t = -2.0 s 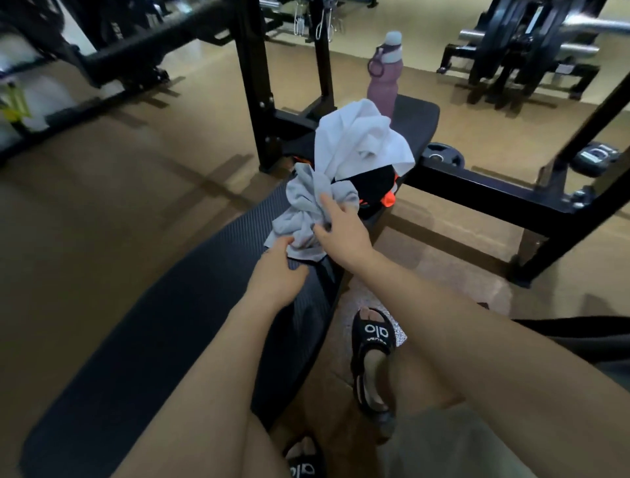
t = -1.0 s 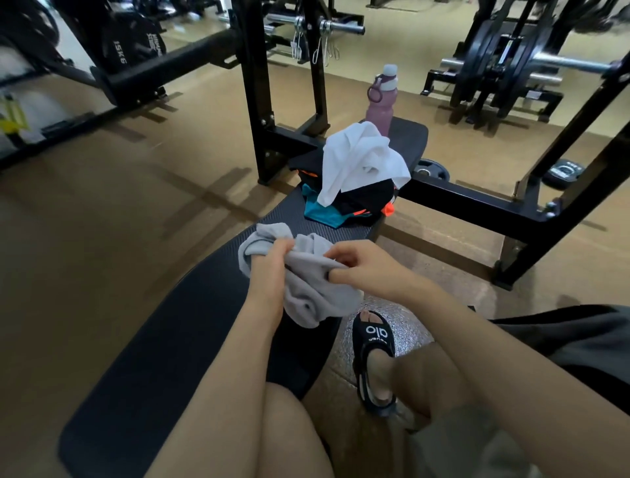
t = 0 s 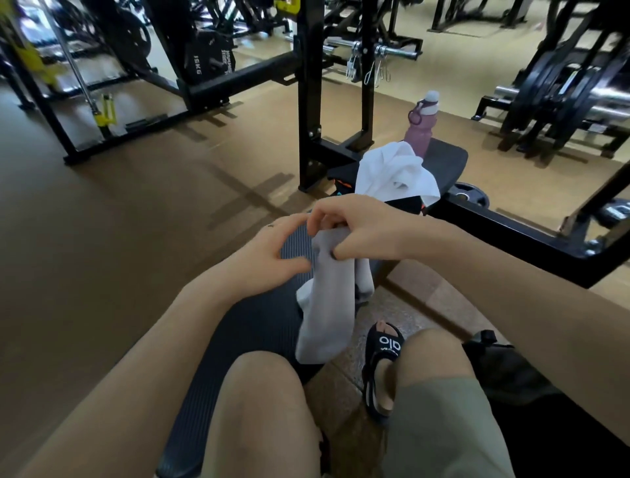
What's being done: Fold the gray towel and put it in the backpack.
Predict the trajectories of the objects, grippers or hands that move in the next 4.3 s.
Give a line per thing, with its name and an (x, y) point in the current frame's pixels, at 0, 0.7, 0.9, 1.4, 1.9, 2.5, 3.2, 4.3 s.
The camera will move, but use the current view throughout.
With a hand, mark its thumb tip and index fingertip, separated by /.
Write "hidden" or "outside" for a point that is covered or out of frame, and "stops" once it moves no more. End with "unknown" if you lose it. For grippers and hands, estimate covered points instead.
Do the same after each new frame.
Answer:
gray towel: (331, 294) (335, 293) (329, 290) (315, 273) (336, 271) (346, 271) (361, 270) (359, 292)
left hand: (314, 262)/(320, 220) (317, 255)/(309, 254) (301, 241)/(297, 241) (281, 218)/(276, 223) (311, 241)/(319, 232) (330, 224)/(320, 220) (284, 269)/(278, 282) (350, 224)/(342, 224)
right hand: (339, 249)/(313, 237) (340, 235)/(324, 220) (336, 247)/(331, 224) (364, 208)/(364, 206) (349, 179)/(359, 199) (347, 175)/(357, 196) (414, 179)/(400, 179) (346, 186)/(345, 191)

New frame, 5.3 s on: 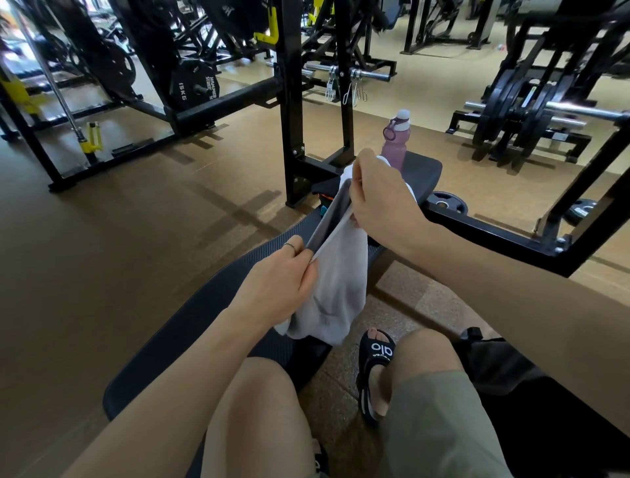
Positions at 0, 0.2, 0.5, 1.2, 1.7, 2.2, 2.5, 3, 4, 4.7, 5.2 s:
gray towel: (335, 276) (337, 257) (332, 259) (310, 269) (306, 260) (267, 302) (283, 302) (292, 274) (286, 253) (266, 253) (243, 235)
left hand: (314, 261)/(303, 272) (303, 270)/(293, 276) (276, 285)/(280, 279) (236, 240)/(226, 242) (233, 220)/(232, 219) (282, 216)/(273, 208) (276, 231)/(278, 228) (270, 263)/(266, 267) (189, 259)/(187, 249) (157, 252)/(179, 232) (182, 281)/(191, 276)
right hand: (353, 178)/(355, 178) (353, 168)/(358, 169) (385, 166)/(369, 165) (408, 190)/(394, 196) (389, 189)/(390, 195) (294, 232)/(284, 228) (287, 225)/(286, 228) (305, 182)/(303, 188) (379, 178)/(370, 177) (342, 185)/(338, 186) (318, 211)/(315, 210)

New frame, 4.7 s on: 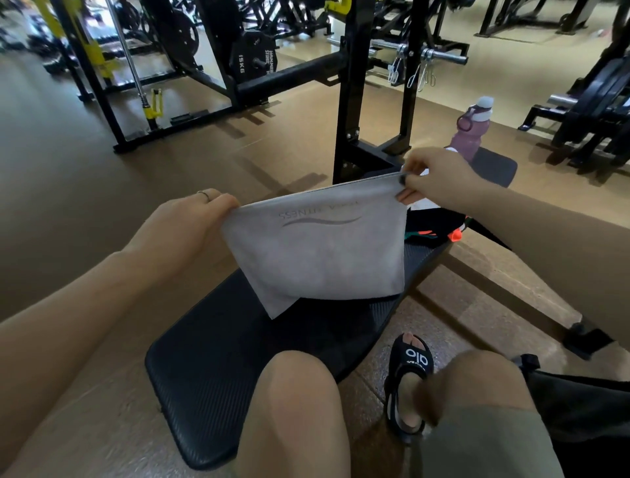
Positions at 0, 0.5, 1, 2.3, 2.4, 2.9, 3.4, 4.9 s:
gray towel: (320, 241) (295, 218) (327, 279) (338, 279) (338, 280) (339, 275) (355, 267) (364, 271)
left hand: (210, 226)/(234, 208) (231, 259)/(239, 254) (314, 346)/(319, 346) (257, 276)/(254, 272) (254, 272)/(254, 270) (247, 256)/(256, 262) (302, 219)/(304, 222) (338, 213)/(338, 216)
right hand: (413, 177)/(409, 178) (377, 203)/(373, 202) (425, 290)/(417, 283) (327, 345)/(324, 338) (328, 348)/(324, 342) (354, 331)/(346, 328) (404, 273)/(411, 274) (414, 270)/(418, 277)

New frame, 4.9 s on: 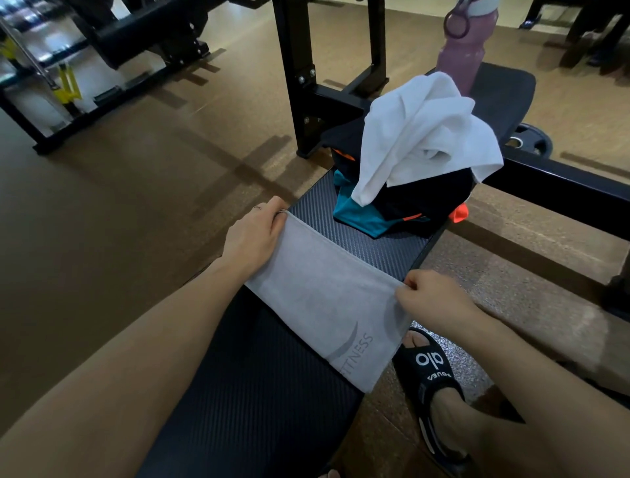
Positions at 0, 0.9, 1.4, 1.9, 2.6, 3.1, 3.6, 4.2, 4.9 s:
gray towel: (330, 296) (337, 298) (321, 287) (317, 290) (302, 325) (299, 315) (299, 308) (295, 307) (297, 302)
left hand: (282, 211)/(283, 215) (285, 212)/(276, 195) (364, 375)/(339, 331) (371, 373)/(351, 339) (297, 418)/(302, 409) (272, 348)/(271, 365) (270, 340)/(263, 351) (283, 399)/(280, 347) (259, 321)/(262, 311)
right hand: (403, 285)/(409, 299) (399, 295)/(405, 292) (400, 300)/(406, 294) (393, 291)/(386, 283) (372, 392)/(369, 378) (350, 324)/(373, 342) (342, 317)/(363, 320) (358, 384)/(338, 343) (341, 287)/(345, 280)

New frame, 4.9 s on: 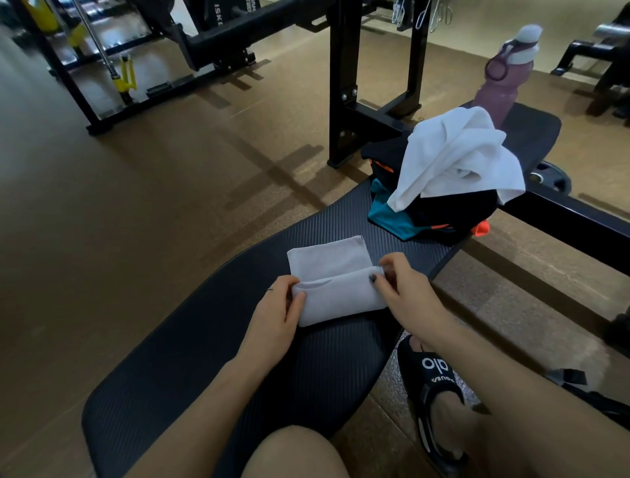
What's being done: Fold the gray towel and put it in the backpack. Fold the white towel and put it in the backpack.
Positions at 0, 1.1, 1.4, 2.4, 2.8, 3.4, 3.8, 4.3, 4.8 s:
gray towel: (335, 282) (332, 290) (331, 282) (410, 331) (560, 417) outside (559, 474) outside hidden
left hand: (302, 293)/(304, 286) (298, 291)/(294, 291) (301, 270)/(297, 266) (393, 321)/(406, 306) (529, 398)/(571, 378) outside outside outside (486, 335)/(514, 286)
right hand: (374, 274)/(378, 269) (367, 283)/(362, 277) (365, 266)/(360, 252) (411, 363)/(391, 301) (572, 449)/(575, 404) outside outside outside (528, 372)/(528, 354)

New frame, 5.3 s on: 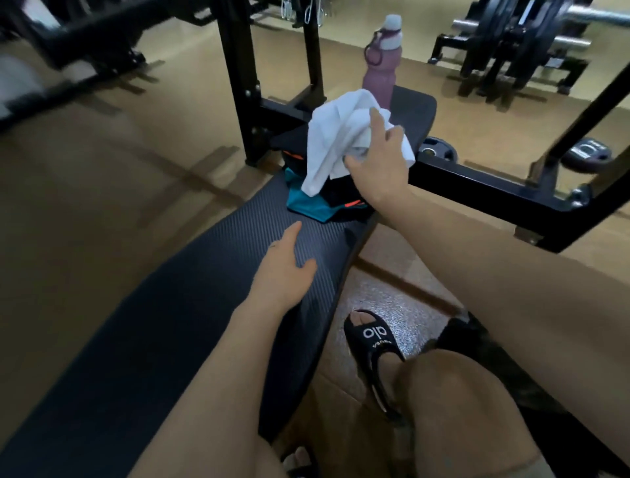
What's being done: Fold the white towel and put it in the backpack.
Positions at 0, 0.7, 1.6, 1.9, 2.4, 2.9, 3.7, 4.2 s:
white towel: (346, 136) (334, 223) (248, 407) outside (150, 422) (173, 466) (139, 361) (205, 411)
left hand: (313, 255)/(297, 215) (290, 253)/(274, 251) outside outside outside (21, 439)/outside outside (8, 377)/outside
right hand: (351, 153)/(373, 111) (307, 276)/(311, 258) outside/(254, 421) (213, 469)/(194, 390) (151, 376)/(145, 379) (70, 429)/(129, 418) (201, 258)/(218, 273) (6, 334)/(44, 359)

